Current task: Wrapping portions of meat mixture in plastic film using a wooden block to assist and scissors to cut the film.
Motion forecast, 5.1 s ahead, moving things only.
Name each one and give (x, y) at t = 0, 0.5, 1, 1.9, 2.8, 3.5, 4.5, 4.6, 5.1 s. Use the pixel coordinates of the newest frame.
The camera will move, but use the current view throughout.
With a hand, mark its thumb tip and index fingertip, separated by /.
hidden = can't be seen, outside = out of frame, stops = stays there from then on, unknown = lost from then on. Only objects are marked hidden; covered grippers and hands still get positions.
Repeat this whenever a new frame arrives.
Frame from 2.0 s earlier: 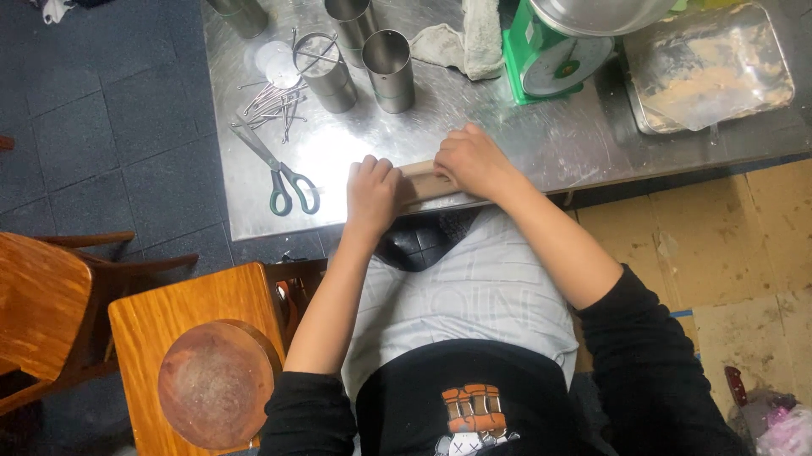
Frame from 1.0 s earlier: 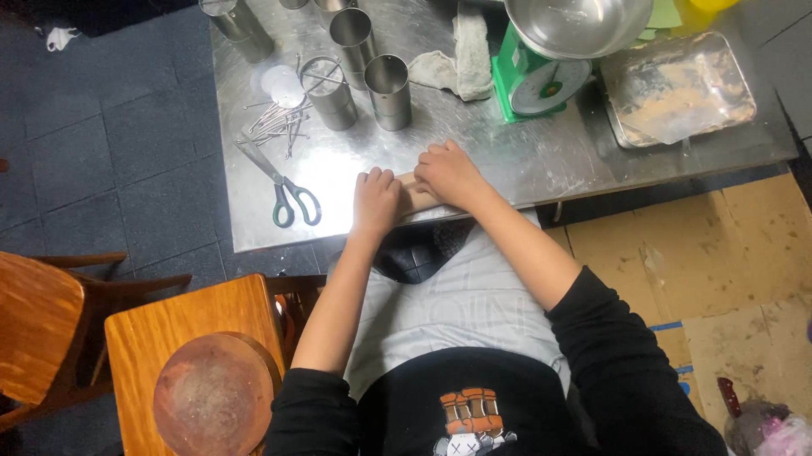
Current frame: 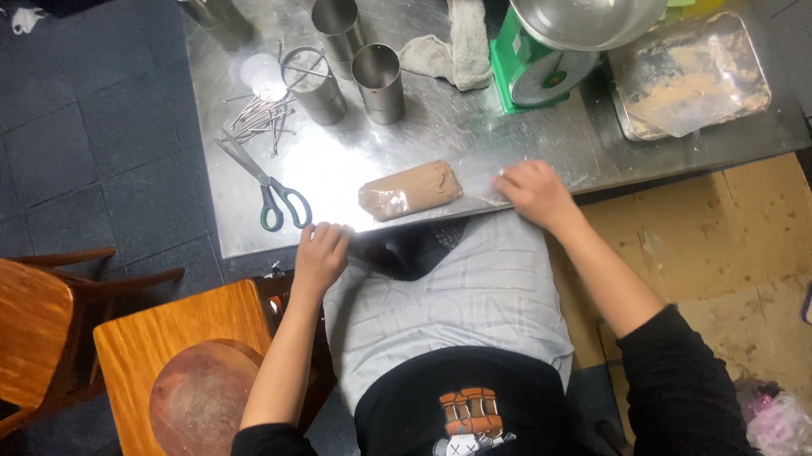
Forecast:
meat roll in clear plastic film: (410, 191) (385, 196) (413, 184) (421, 187) (421, 184) (417, 192) (424, 181) (425, 181) (421, 188)
left hand: (339, 240)/(346, 234) (321, 206)/(326, 199) (353, 209)/(360, 188) (356, 212)/(356, 214) (358, 208)/(356, 207) (357, 220)/(356, 224) (357, 209)/(354, 212) stops
right hand: (501, 184)/(498, 182) (400, 193)/(387, 182) (367, 234)/(353, 193) (371, 212)/(364, 211) (363, 209)/(361, 207) (364, 211)/(362, 210) (364, 210)/(362, 210) (365, 210)/(362, 209) (362, 207)/(362, 195)

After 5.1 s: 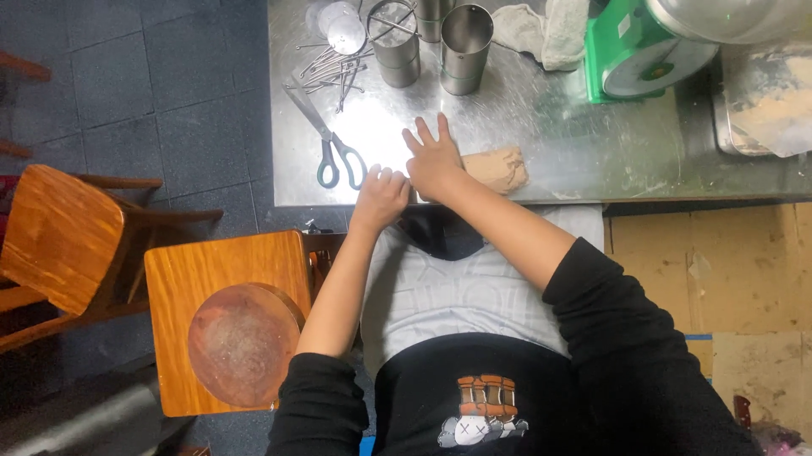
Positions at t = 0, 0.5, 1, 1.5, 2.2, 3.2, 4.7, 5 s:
green and black handled scissors: (327, 137) (327, 137) (327, 137) (327, 137) (331, 169) (419, 232) (424, 242) (456, 120)
left hand: (404, 182)/(403, 185) (411, 168)/(410, 186) (405, 186)/(404, 188) (397, 215)/(397, 208) (396, 206)/(399, 213) (398, 192)/(399, 196) (358, 292)/(362, 295) (368, 256)/(364, 250)
right hand: (417, 181)/(418, 168) (425, 179)/(420, 178) (420, 190)/(420, 187) (374, 182)/(382, 180) (338, 185)/(340, 171) (421, 268)/(413, 240) (441, 273)/(424, 237) (485, 135)/(470, 119)

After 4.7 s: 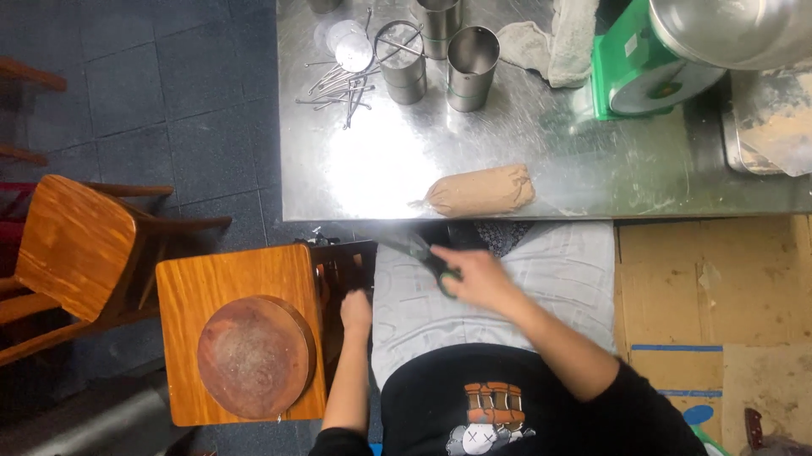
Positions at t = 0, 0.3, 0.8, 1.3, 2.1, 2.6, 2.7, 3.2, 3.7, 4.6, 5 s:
meat roll in clear plastic film: (480, 191) (480, 191) (496, 185) (501, 182) (502, 182) (501, 183) (499, 184) (493, 184) (493, 186) (479, 180) (470, 153)
green and black handled scissors: (426, 256) (459, 134) (446, 121) stops
left hand: (362, 301)/(366, 303) (372, 266)/(367, 260) (424, 206)/(422, 205) (425, 205)/(428, 200) (431, 203)/(427, 207) (428, 211)/(421, 196) (419, 204)/(413, 207) (419, 211)/(419, 194) (423, 213)/(415, 204) (414, 194)/(415, 186) (404, 163)/(405, 159)
right hand: (443, 286)/(427, 250) (487, 149)/(473, 133) (434, 197)/(430, 189) (432, 194)/(436, 194) (437, 199)/(433, 198) (430, 201)/(430, 198) (432, 201)/(430, 198) (427, 205)/(427, 200) (426, 206)/(426, 203) (488, 209)/(473, 189) (486, 152)/(478, 131)

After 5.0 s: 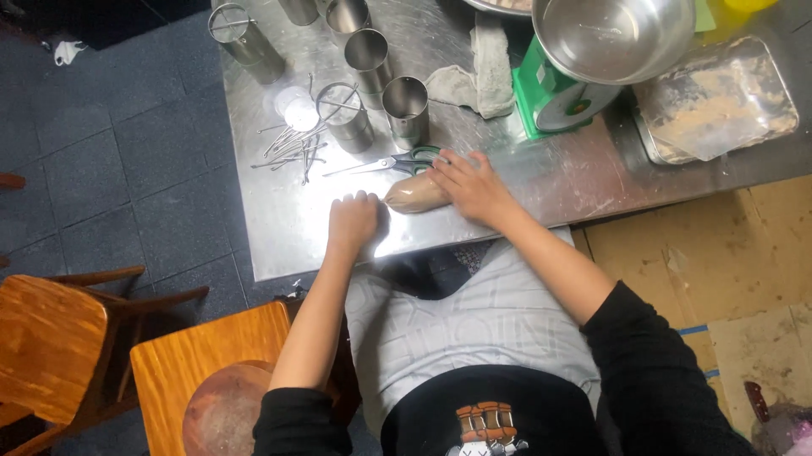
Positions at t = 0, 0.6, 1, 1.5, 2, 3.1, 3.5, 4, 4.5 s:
left hand: (368, 209)/(368, 205) (368, 218)/(373, 212) (371, 220)/(374, 214) (367, 217)/(373, 220) (368, 217)/(372, 224) (368, 219)/(374, 223) (368, 222)/(374, 226) (371, 225)/(376, 225) (381, 227)/(383, 224)
right hand: (440, 188)/(429, 171) (407, 222)/(403, 185) (513, 186)/(529, 156) (532, 151)/(534, 159) (530, 155)/(529, 163) (465, 165)/(469, 172) (471, 169)/(475, 173) (455, 176)/(460, 182) (459, 184)/(463, 188)

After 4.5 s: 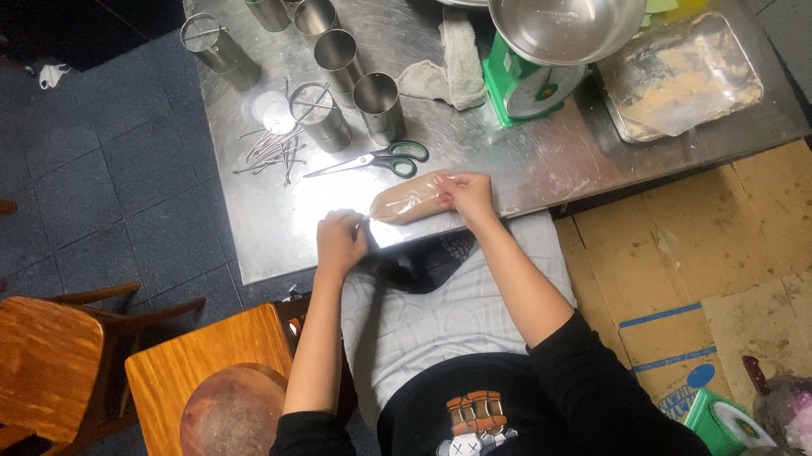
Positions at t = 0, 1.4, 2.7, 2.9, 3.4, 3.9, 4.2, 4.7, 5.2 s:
steel cylinder mold: (381, 108) (381, 108) (338, 188) stops
left hand: (363, 224)/(366, 221) (356, 222)/(356, 211) (362, 239)/(363, 231) (362, 237)/(364, 230) (357, 238)/(360, 236) stops
right hand: (437, 177)/(443, 181) (370, 217)/(369, 222) (350, 207)/(341, 194) (458, 178)/(465, 174) (505, 168)/(509, 162) (500, 182)/(508, 180) (502, 168)/(507, 166) (527, 185)/(497, 225) (477, 178)/(472, 194)

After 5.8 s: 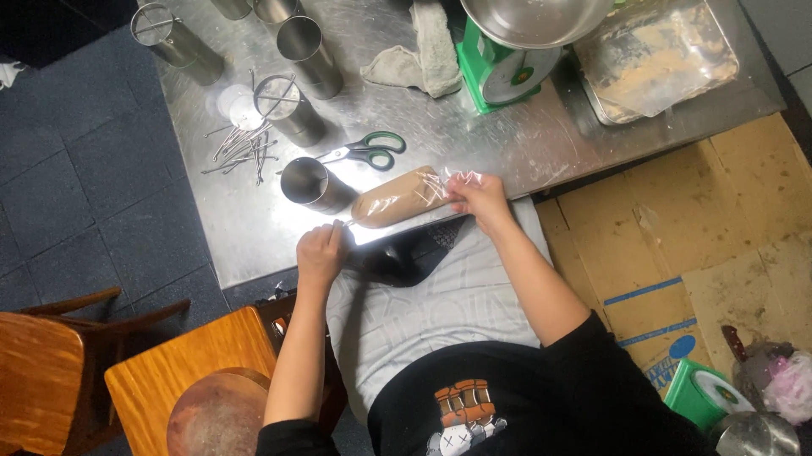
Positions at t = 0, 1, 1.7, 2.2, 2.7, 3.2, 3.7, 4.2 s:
right hand: (449, 179)/(452, 181) (428, 176)/(432, 180) (456, 169)/(468, 167) (435, 177)/(432, 185) (405, 196)/(412, 206) (394, 197)/(393, 206) (437, 179)/(433, 182) (494, 151)/(482, 175)

